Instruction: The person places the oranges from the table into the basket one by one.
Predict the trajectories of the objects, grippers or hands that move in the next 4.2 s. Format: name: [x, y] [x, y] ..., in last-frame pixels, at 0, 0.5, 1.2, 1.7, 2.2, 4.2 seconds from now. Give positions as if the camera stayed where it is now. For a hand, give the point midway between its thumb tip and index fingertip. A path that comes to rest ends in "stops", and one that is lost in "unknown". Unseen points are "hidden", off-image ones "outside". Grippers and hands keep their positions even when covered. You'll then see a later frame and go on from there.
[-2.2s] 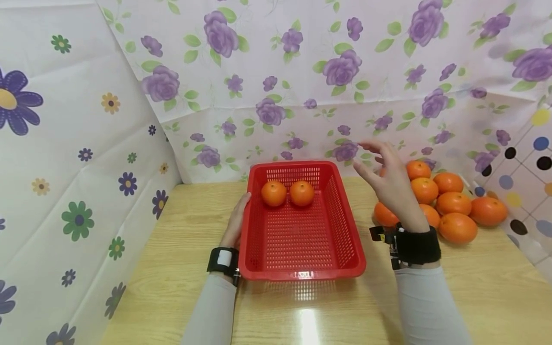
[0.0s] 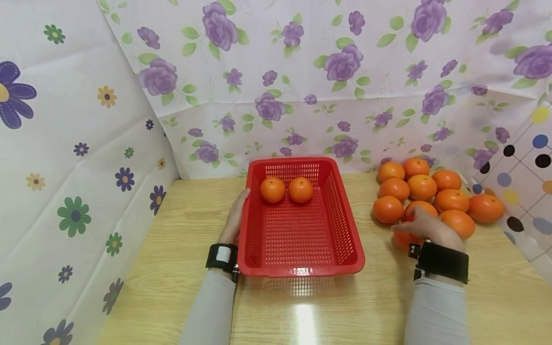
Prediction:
orange: [411, 237] [412, 236] [412, 235] [415, 228] hidden [369, 193]
orange: [421, 215] [421, 215] [421, 215] [421, 215] hidden [439, 277]
right hand: [408, 201] [395, 211] [399, 205] [409, 198] unknown

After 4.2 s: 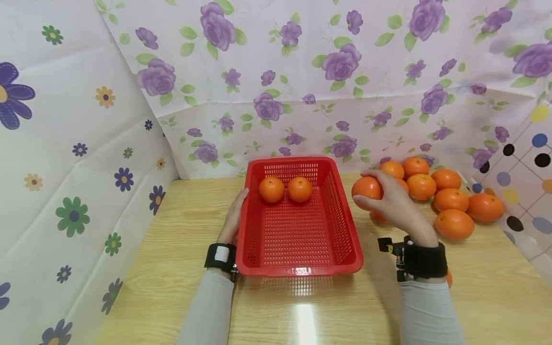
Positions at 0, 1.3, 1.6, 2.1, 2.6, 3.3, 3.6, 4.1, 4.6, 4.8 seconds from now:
orange: [367, 193] [361, 188] [358, 186] [346, 177] [339, 171] [320, 168] [314, 165] [303, 167] [293, 174] [287, 177]
orange: [436, 277] [391, 310] stops
right hand: [353, 185] [346, 181] [343, 179] [332, 172] [324, 168] [305, 165] [300, 162] [289, 165] [280, 174] [274, 177]

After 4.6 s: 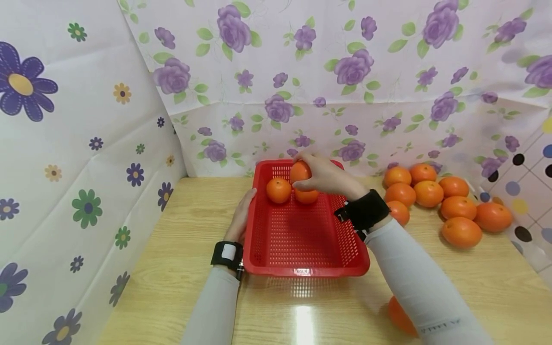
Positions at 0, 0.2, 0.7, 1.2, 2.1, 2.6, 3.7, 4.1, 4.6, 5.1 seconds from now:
orange: [303, 175] [297, 178] [286, 185] [279, 191] [278, 202] [277, 210] [279, 213] [277, 221] stops
right hand: [290, 175] [284, 178] [275, 186] [268, 191] [267, 203] [265, 209] [264, 208] [263, 200] [269, 194] [289, 182]

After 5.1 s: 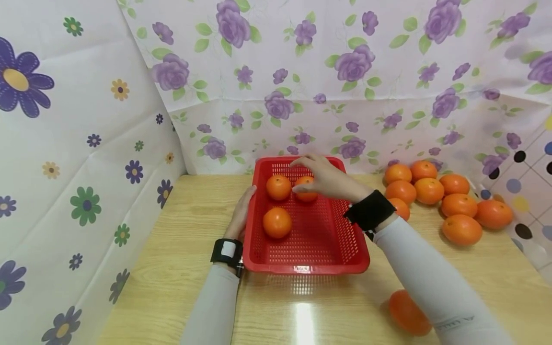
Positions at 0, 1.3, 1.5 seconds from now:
right hand: [289, 180] [362, 208] [369, 229]

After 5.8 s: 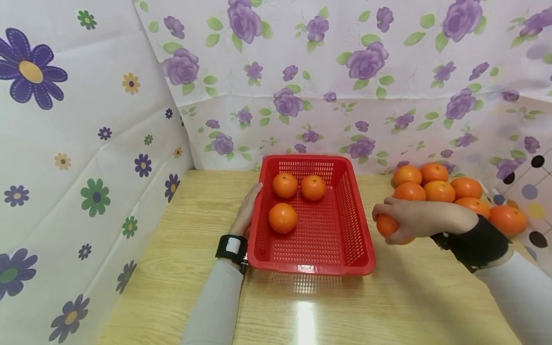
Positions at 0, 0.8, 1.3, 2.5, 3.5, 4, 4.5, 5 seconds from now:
orange: hidden [365, 190] [346, 176] [313, 178] [313, 206] [315, 212] stops

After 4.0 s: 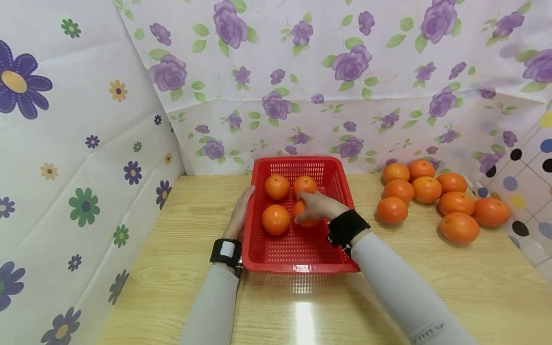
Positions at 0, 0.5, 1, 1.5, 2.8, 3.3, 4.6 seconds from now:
right hand: [292, 209] [292, 209] [291, 204] [291, 194] [340, 156] [361, 155] [393, 176]

